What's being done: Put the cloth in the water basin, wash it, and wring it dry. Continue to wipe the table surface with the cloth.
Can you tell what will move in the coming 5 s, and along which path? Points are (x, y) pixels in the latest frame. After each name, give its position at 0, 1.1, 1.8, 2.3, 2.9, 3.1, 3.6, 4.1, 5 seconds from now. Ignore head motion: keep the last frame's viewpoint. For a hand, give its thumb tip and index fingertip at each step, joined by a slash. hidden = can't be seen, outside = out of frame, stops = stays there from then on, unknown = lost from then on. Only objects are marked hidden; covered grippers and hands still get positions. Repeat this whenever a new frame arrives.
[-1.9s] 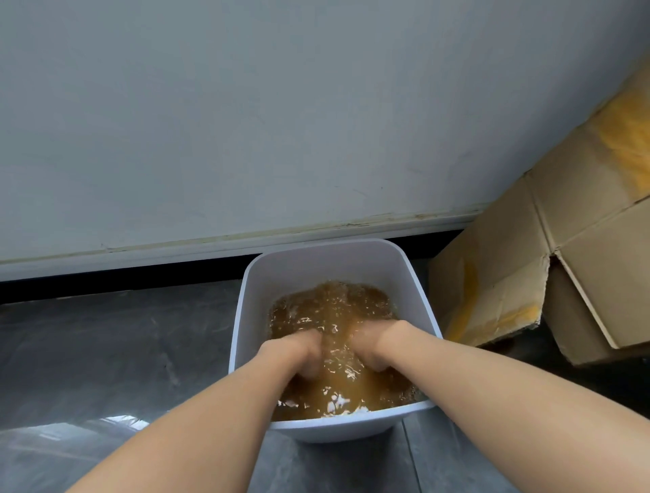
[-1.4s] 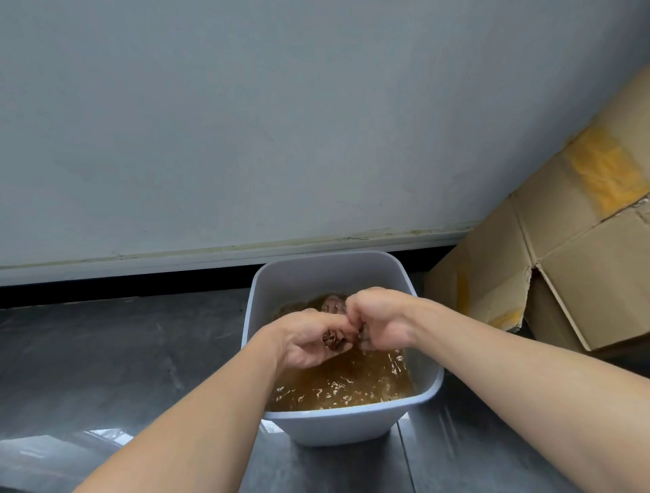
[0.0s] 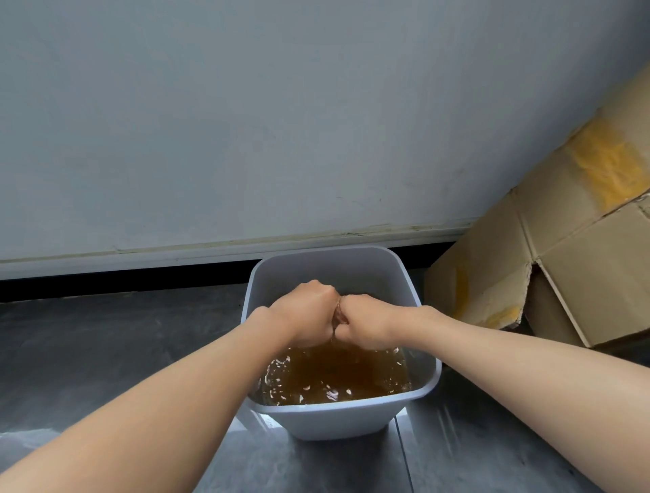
brown cloth: (338, 315) (337, 313) (336, 306) (348, 224) hidden hidden hidden hidden hidden
left hand: (324, 318)/(325, 321) (324, 315)/(326, 315) (321, 331)/(335, 320) (346, 218)/(348, 215) unknown
right hand: (337, 330)/(341, 334) (334, 326)/(343, 332) (362, 296)/(357, 291) (344, 242)/(347, 237) unknown

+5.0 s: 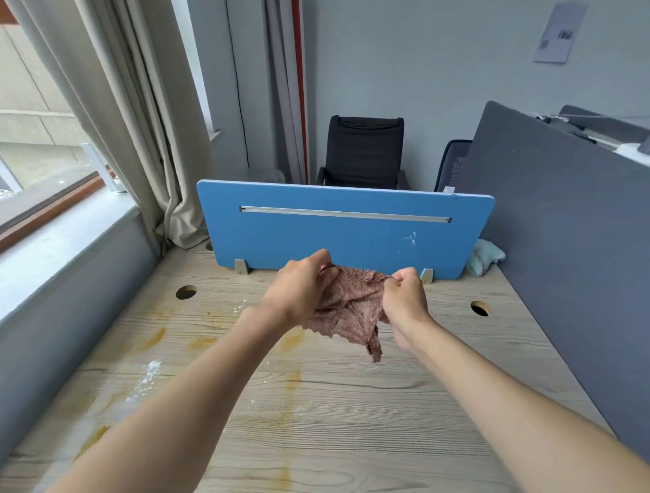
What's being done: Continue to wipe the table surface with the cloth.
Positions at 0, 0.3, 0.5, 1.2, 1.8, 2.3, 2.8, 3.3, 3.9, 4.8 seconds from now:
brown cloth: (350, 303) (366, 293) (386, 283) (386, 291) (390, 287) (392, 311) (399, 324) (402, 335) (389, 331) (347, 309)
left hand: (333, 265)/(324, 272) (356, 250)/(347, 261) (342, 278)/(348, 300) (354, 290)/(356, 289) (368, 300)/(358, 305) (372, 308)/(371, 318) (378, 328)/(371, 321) (362, 315)/(360, 313) (378, 355)/(385, 342) (354, 329)/(355, 303)
right hand: (394, 278)/(389, 280) (385, 279)/(374, 288) (401, 259)/(396, 264) (402, 287)/(403, 277) (401, 277)/(396, 269) (411, 294)/(408, 286) (433, 331)/(425, 320) (447, 335)/(444, 337) (409, 345)/(413, 343) (372, 353)/(384, 316)

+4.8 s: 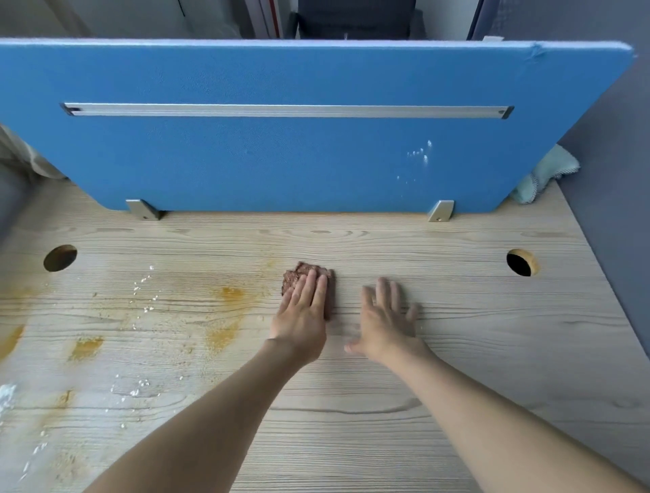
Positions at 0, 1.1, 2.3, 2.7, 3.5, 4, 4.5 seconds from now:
brown cloth: (308, 281) (286, 228) (269, 248) (268, 259) (254, 283) (245, 283) (254, 311)
left hand: (317, 312)/(320, 269) (308, 250)/(306, 223) (288, 271)/(289, 241) (286, 286)/(289, 254) (269, 310)/(271, 277) (266, 308)/(263, 273) (278, 344)/(278, 304)
right hand: (345, 347)/(367, 284) (299, 315)/(320, 255) (301, 315)/(320, 256) (301, 316)/(320, 256) (307, 362)/(304, 288) stops

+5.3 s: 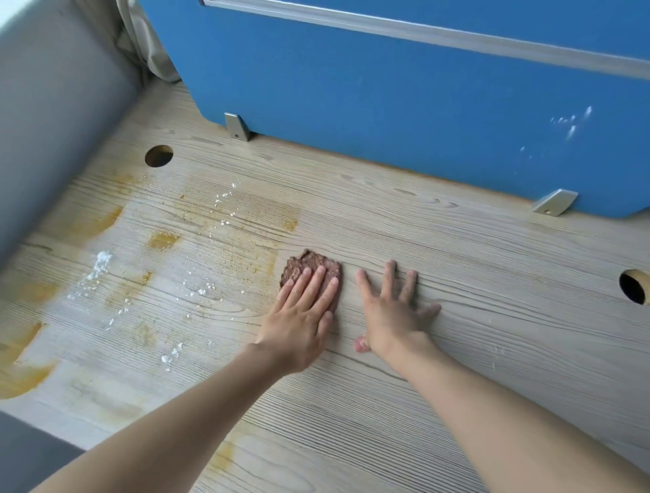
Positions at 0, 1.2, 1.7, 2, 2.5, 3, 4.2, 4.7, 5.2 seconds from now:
brown cloth: (310, 272) (290, 314) (272, 318) (277, 343) (254, 339) (245, 359) (232, 423) (209, 433) (192, 446)
left hand: (329, 312)/(333, 272) (313, 355)/(317, 314) (294, 353)/(297, 313) (293, 383)/(300, 340) (278, 371)/(280, 331) (275, 400)/(276, 354) (257, 480)/(269, 421) (220, 489)/(240, 424) outside/(231, 436)
right hand: (352, 343)/(362, 265) (341, 382)/(350, 299) (332, 432)/(337, 338) (333, 430)/(337, 338) (311, 468)/(318, 368) (318, 466)/(314, 370) (303, 479)/(302, 377) (297, 484)/(294, 382) (299, 483)/(294, 381)

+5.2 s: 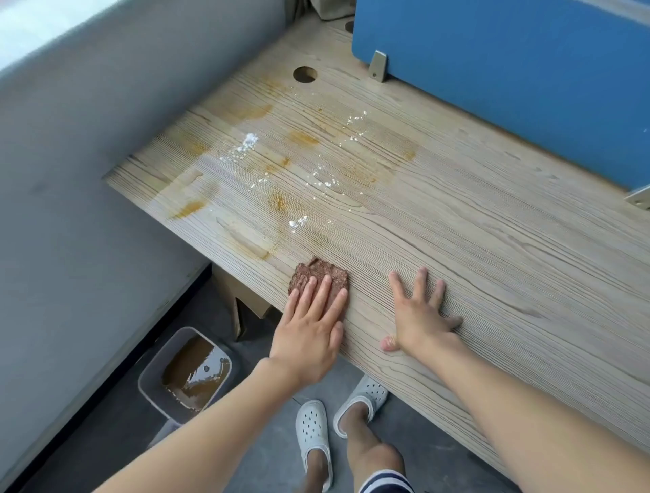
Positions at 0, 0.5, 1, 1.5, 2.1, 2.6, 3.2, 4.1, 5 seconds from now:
brown cloth: (319, 280) (308, 274) (286, 250) (291, 241) (293, 239) (302, 225) (315, 225) (333, 193) (347, 192)
left hand: (342, 323)/(345, 286) (331, 297)/(320, 263) (306, 275)/(309, 242) (318, 271)/(326, 240) (313, 268)/(321, 239) (325, 247)/(327, 220) (337, 251)/(343, 226) (355, 214)/(358, 191) (366, 221)/(374, 198)
right hand: (381, 344)/(393, 269) (339, 318)/(362, 254) (345, 317)/(362, 253) (358, 291)/(378, 226) (360, 292)/(377, 225) (359, 291)/(376, 224) (377, 273)/(392, 209) (380, 273)/(393, 209) (385, 255)/(410, 195)

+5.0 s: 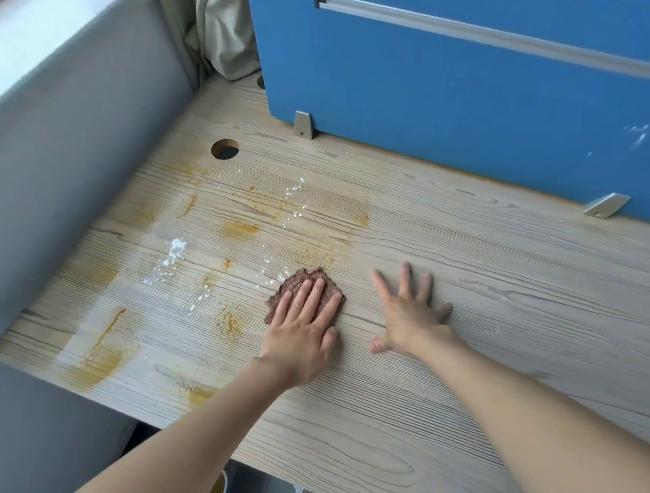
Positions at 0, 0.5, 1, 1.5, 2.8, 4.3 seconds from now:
brown cloth: (306, 292) (312, 276) (315, 259) (326, 258) (338, 232) (355, 201)
left hand: (336, 327)/(338, 288) (341, 302)/(343, 267) (346, 281)/(344, 247) (358, 285)/(357, 251) (366, 258)/(370, 228) (379, 227)/(384, 200)
right hand: (367, 348)/(375, 268) (367, 347)/(375, 266) (378, 323)/(388, 249) (378, 322)/(387, 249) (383, 300)/(395, 226) (387, 278)/(395, 211)

